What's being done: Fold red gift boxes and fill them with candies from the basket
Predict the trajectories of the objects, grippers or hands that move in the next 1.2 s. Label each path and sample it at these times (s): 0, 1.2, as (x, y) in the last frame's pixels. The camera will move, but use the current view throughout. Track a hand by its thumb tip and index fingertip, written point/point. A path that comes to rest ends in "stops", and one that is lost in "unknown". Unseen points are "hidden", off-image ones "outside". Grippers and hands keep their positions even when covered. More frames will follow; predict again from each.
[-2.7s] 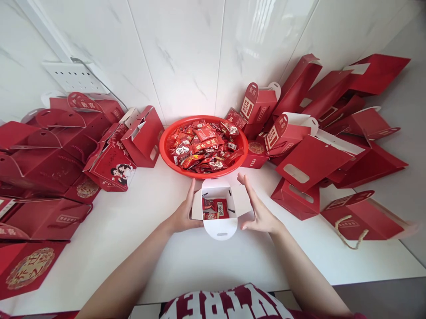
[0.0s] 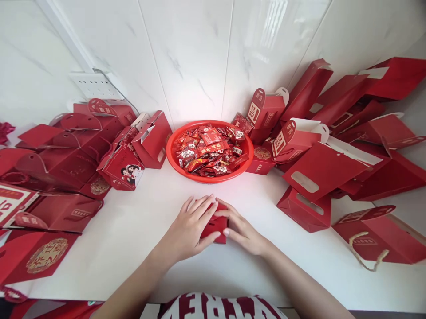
left hand: (216, 232)/(220, 203) (39, 182)/(5, 173)
right hand: (222, 232)/(213, 215) (230, 232)/(221, 225)

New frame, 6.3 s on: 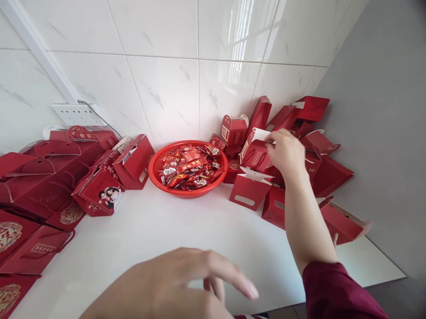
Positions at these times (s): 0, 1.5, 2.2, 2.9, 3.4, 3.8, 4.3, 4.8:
red gift box with rounded flaps and gold characters: (257, 151) (194, 235) (198, 233) (201, 233) (199, 225) stops
left hand: (205, 318)/outside (182, 221)/(172, 229) (196, 253)/(197, 213) (200, 257)/(192, 207) (197, 248)/(185, 199) (198, 258)/(185, 199) stops
right hand: (271, 144)/(266, 143) (212, 235)/(211, 240) (201, 266)/(196, 207) (201, 258)/(198, 208) (203, 252)/(213, 198) (200, 259)/(210, 198) (200, 250)/(210, 196) (197, 254)/(205, 199)

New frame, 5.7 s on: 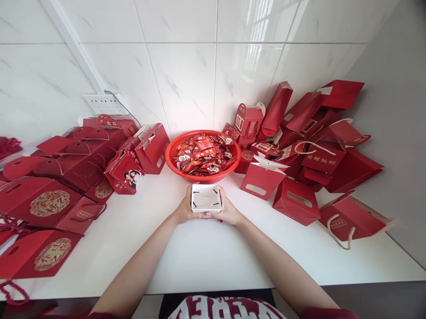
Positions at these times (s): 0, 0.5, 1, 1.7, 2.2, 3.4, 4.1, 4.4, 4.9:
dark red candy packet with round emblem: hidden hidden hidden hidden (208, 162) (202, 207) stops
right hand: (208, 216)/(212, 186) (211, 221)/(218, 184) (220, 177)/(212, 176) (203, 175)/(206, 165) (207, 161)/(204, 159) (207, 166)/(211, 162) (210, 157)/(215, 161) (206, 158)/(212, 170) (211, 169)/(207, 168)

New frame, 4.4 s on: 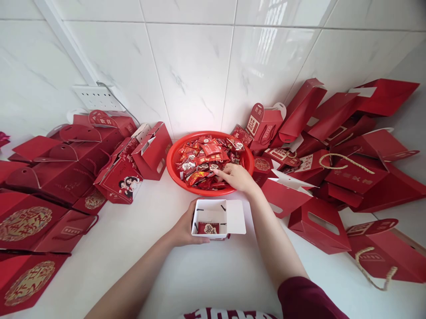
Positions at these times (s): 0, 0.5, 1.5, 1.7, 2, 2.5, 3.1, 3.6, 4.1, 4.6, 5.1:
red gift box with rounded flaps and gold characters: (211, 220) (210, 219) (216, 225) stops
bright red candy packet: hidden hidden (225, 175) (217, 199) (216, 224) stops
small red wrapped candy: hidden hidden hidden hidden hidden hidden hidden hidden hidden (220, 159) (215, 189)
left hand: (209, 242)/(206, 201) (209, 243)/(206, 200) (213, 249)/(210, 205) (214, 249)/(212, 205) (214, 252)/(213, 208) (212, 252)/(210, 206) stops
right hand: (216, 169)/(221, 182) (220, 181)/(215, 179) (224, 178)/(220, 159) (221, 204)/(208, 186) (232, 180)/(224, 175) (221, 185)/(215, 187) (217, 188)/(213, 182) (214, 179)/(213, 184) (211, 183)/(205, 176) (218, 157)/(214, 154) (211, 183)/(203, 180)

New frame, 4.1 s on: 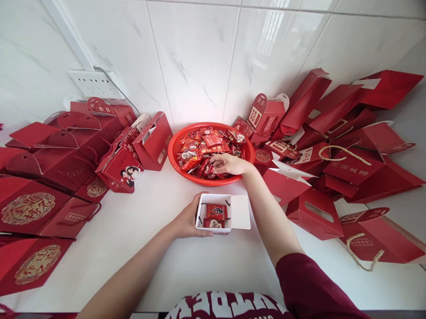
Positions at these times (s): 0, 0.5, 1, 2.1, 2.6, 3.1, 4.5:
red gift box with rounded flaps and gold characters: (215, 214) (215, 213) (216, 214) (218, 217) (219, 217) (220, 215) (154, 239)
small red wrapped candy: hidden (221, 149) (216, 177) hidden hidden hidden hidden
left hand: (212, 237)/(210, 194) (212, 237)/(210, 193) (212, 237)/(210, 192) (195, 228)/(202, 197) (210, 233)/(217, 214) (209, 216)/(212, 195) (172, 237)/(174, 210)
right hand: (212, 173)/(206, 166) (220, 146)/(215, 144) (213, 171)/(205, 168) (246, 243)/(244, 205) (229, 242)/(228, 207) (229, 221)/(242, 191) (230, 238)/(223, 238)

